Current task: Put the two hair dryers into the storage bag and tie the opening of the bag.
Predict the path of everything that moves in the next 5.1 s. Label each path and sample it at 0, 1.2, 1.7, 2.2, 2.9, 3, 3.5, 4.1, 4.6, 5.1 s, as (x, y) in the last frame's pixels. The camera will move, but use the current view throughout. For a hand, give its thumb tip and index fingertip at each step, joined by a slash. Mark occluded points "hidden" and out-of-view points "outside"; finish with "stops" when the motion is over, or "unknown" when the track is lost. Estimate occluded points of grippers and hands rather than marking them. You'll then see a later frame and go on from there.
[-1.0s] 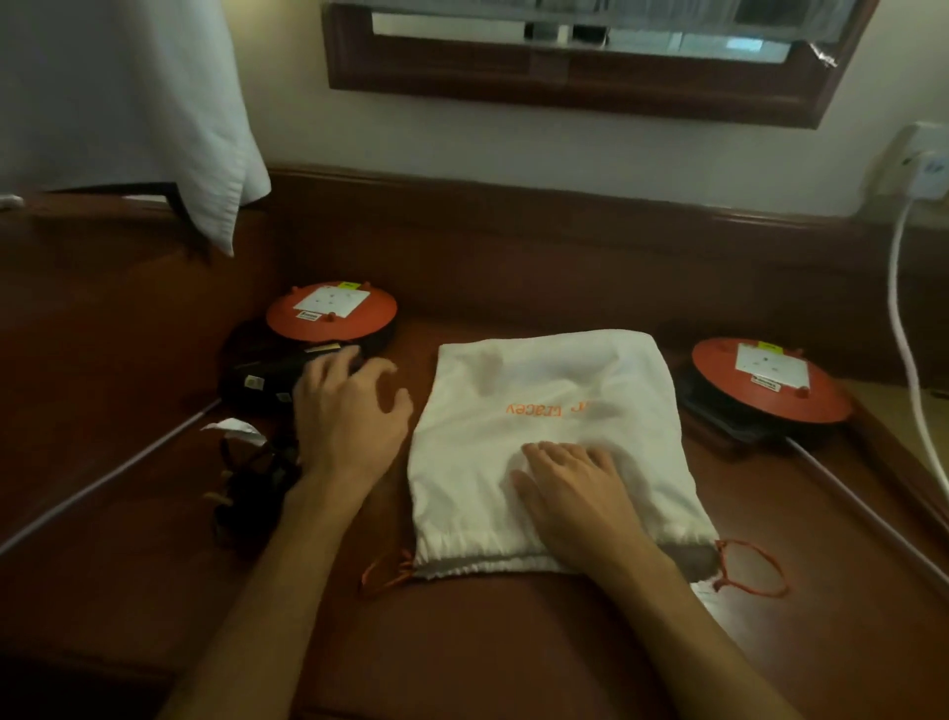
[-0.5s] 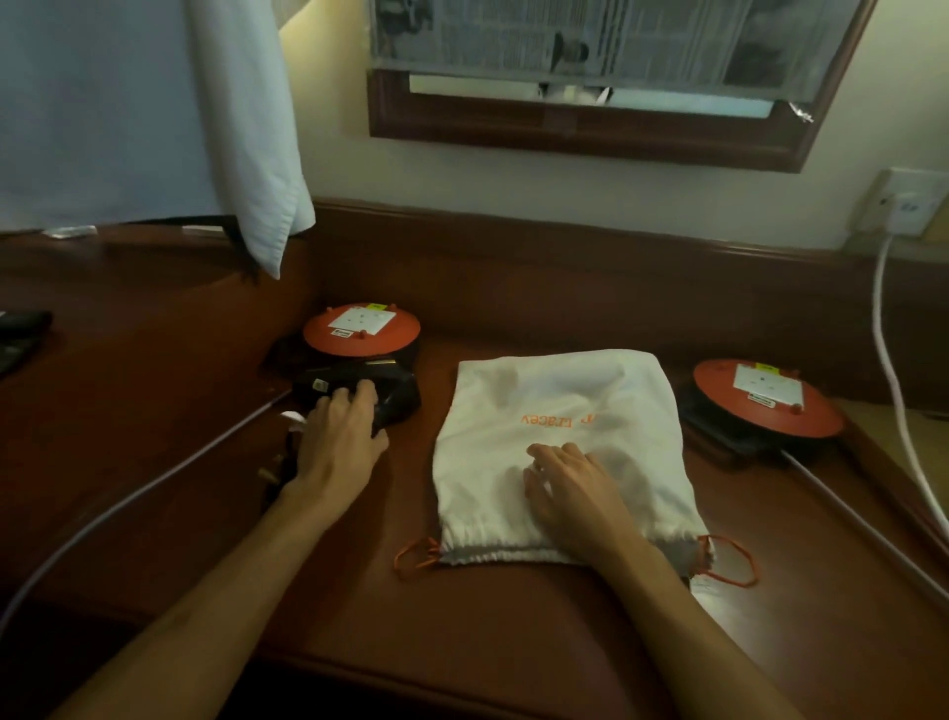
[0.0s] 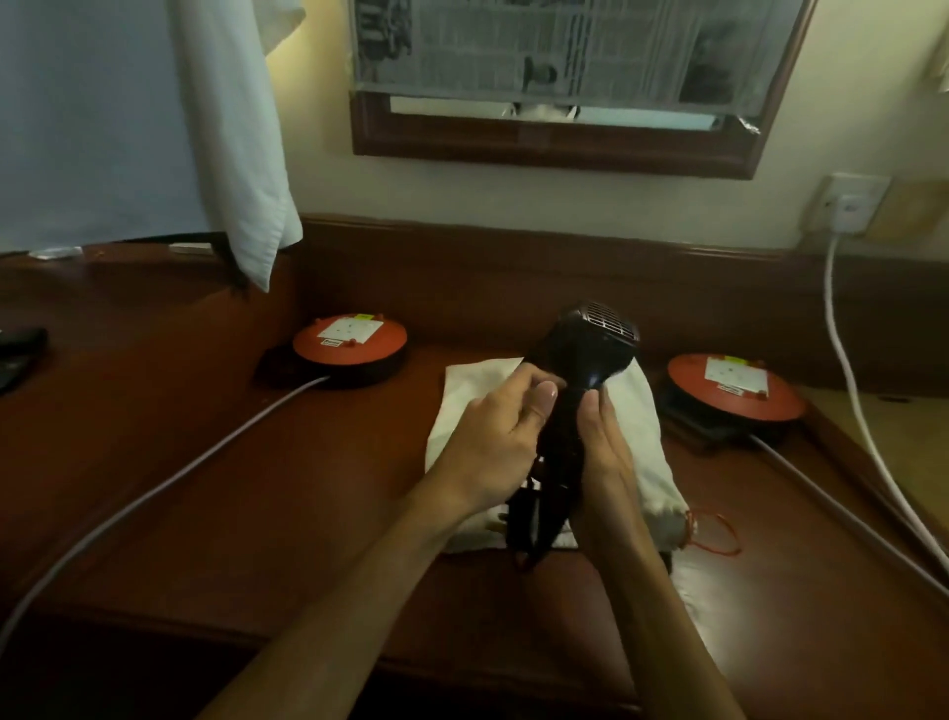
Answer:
black hair dryer with bundled cord: (568, 398) (548, 487) (553, 484) (535, 503) hidden hidden hidden hidden hidden hidden
white drawstring bag with orange cords: (630, 430) (595, 420) (601, 430) (587, 427) (565, 433) (563, 437) (558, 438) (548, 436) (551, 435) (546, 428)
left hand: (554, 386)/(566, 385) (546, 390)/(546, 383) (551, 405)/(556, 383) (546, 428)/(549, 406) (553, 500)/(549, 465) (537, 503)/(540, 473) (446, 496)/(420, 455) (359, 503)/(348, 475) (414, 513)/(397, 514) (493, 521)/(475, 484)
right hand: (578, 392)/(563, 370) (550, 536)/(554, 454) (534, 505)/(549, 435) (523, 451)/(529, 446) (585, 519)/(592, 531) (639, 500)/(657, 500) (683, 563)/(694, 548) (729, 556)/(747, 525) (666, 524)/(678, 549) (583, 518)/(616, 462)

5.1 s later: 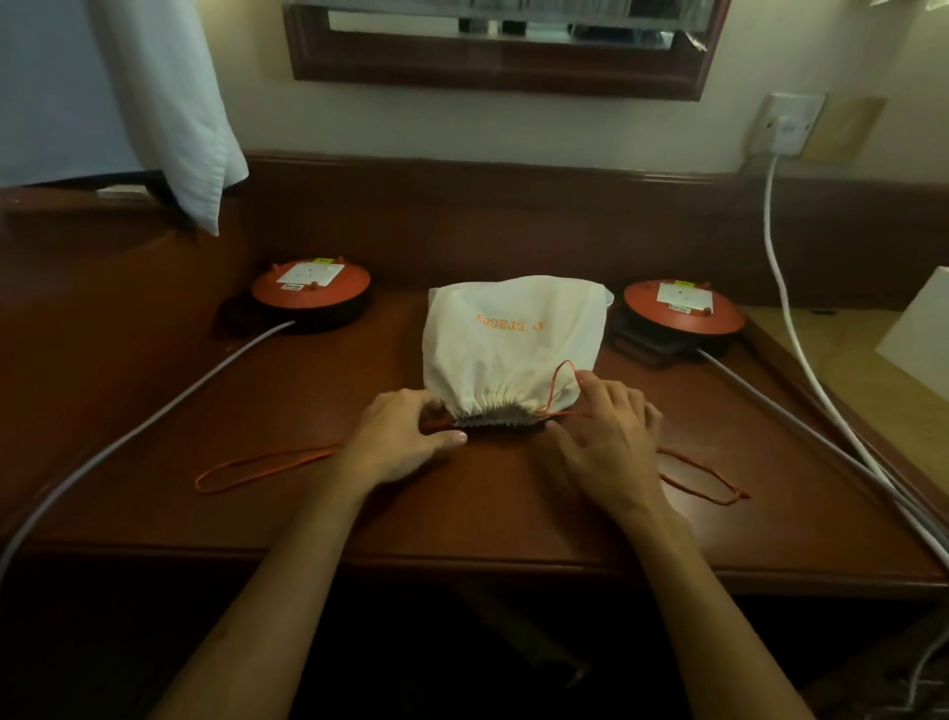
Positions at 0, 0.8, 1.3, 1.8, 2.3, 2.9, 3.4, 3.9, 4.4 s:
white drawstring bag with orange cords: (510, 347) (505, 345) (508, 346) (505, 346) (508, 350) (518, 358) (521, 354) (518, 373) (520, 361)
left hand: (466, 434)/(447, 406) (413, 405)/(407, 418) (427, 413)/(426, 417) (451, 415)/(446, 417) (429, 411)/(422, 425) (426, 427)/(407, 444) (476, 204)/(477, 208) (503, 307)/(483, 289) (502, 289)/(484, 272)
right hand: (547, 425)/(575, 374) (609, 426)/(616, 444) (499, 424)/(529, 377) (512, 426)/(526, 442) (535, 429)/(546, 435) (563, 441)/(576, 458) (618, 192)/(611, 178) (527, 321)/(536, 294) (544, 315)/(553, 292)

